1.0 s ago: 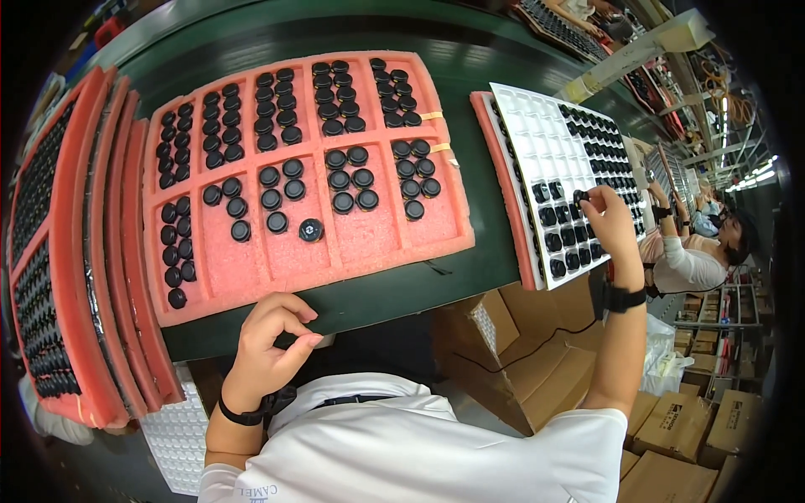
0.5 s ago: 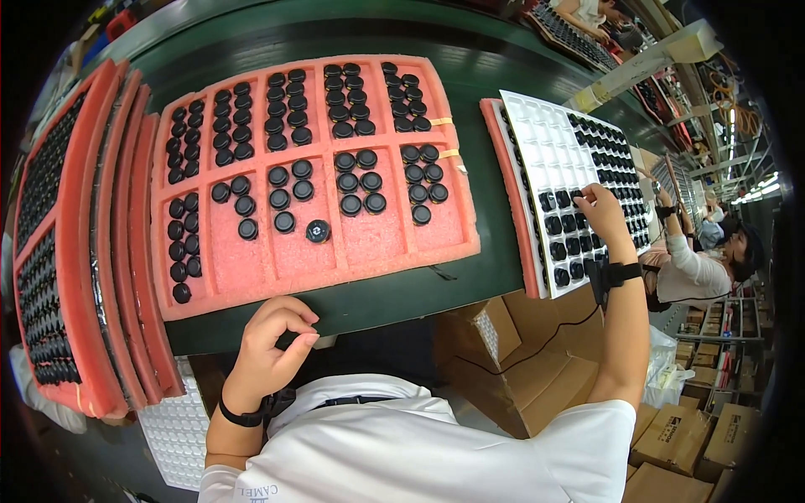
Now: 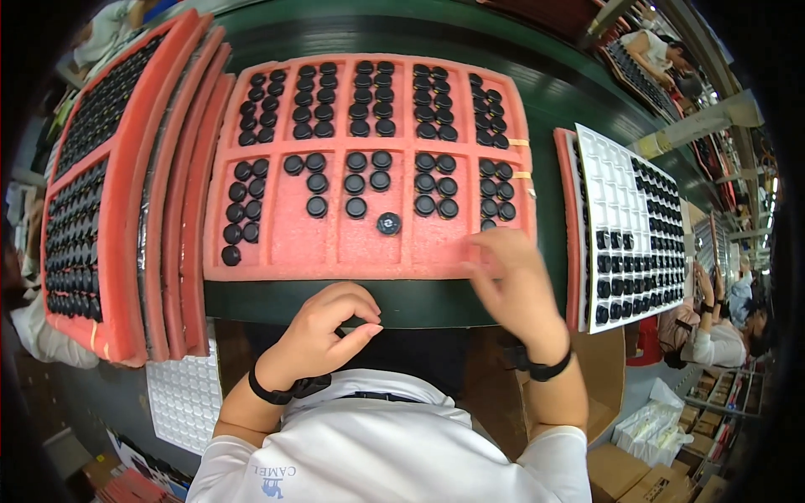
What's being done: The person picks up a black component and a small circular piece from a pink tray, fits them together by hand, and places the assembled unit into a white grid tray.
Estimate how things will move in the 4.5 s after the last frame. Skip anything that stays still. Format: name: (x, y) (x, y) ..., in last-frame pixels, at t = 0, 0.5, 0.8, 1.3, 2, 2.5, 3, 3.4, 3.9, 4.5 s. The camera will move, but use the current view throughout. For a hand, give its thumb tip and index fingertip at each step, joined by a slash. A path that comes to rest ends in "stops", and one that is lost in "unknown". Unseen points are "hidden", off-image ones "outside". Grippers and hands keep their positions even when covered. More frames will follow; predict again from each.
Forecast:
round black cap: (389, 224) (380, 257) (368, 313) (354, 335) (365, 332) (361, 340) (361, 339) (369, 337) (371, 342) (367, 343)
flat black component with white centre: hidden hidden hidden (380, 339) (377, 327) (400, 323) (400, 321) (380, 332) (381, 335) (401, 333)
left hand: (372, 328)/(369, 322) (342, 327)/(341, 317) (366, 332)/(362, 296) (353, 351)/(364, 312) (369, 350)/(357, 316) (370, 363)/(357, 319) (371, 364)/(358, 321) (376, 358)/(362, 320) (380, 366)/(367, 324) (375, 367)/(363, 326)
right hand: (476, 266)/(481, 241) (383, 278)/(378, 241) (376, 323)/(372, 294) (369, 358)/(376, 324) (406, 323)/(383, 305) (420, 298)/(390, 306) (425, 299)/(391, 304) (384, 334)/(379, 309) (397, 329)/(383, 314) (415, 315)/(388, 306)

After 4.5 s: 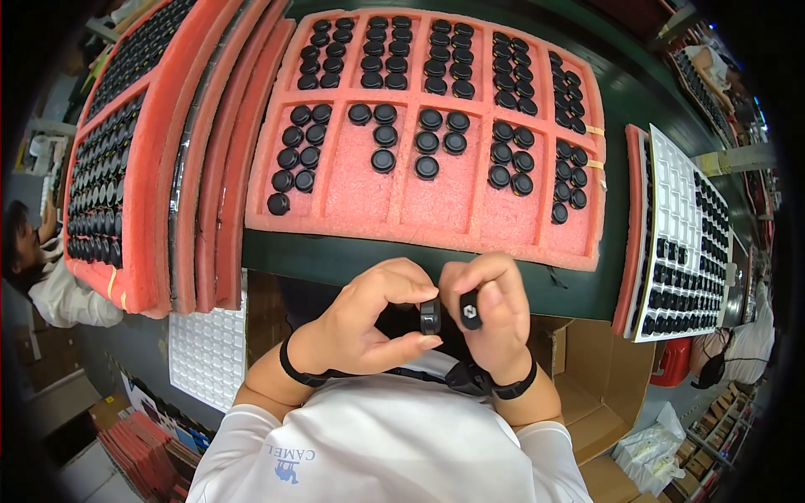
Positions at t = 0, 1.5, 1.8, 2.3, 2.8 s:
round black cap: (429, 317) (436, 290) (574, 276) (695, 269) (684, 256)
flat black component with white centre: (470, 311) (450, 290) (580, 279) (696, 270) (684, 256)
left hand: (431, 344)/(429, 297) (444, 324)/(436, 270) (431, 271)/(427, 238) (411, 230)/(414, 224) (408, 230)/(413, 224)
right hand: (492, 293)/(460, 278) (453, 308)/(463, 278) (583, 294)/(595, 276) (695, 275)/(701, 271) (688, 264)/(695, 258)

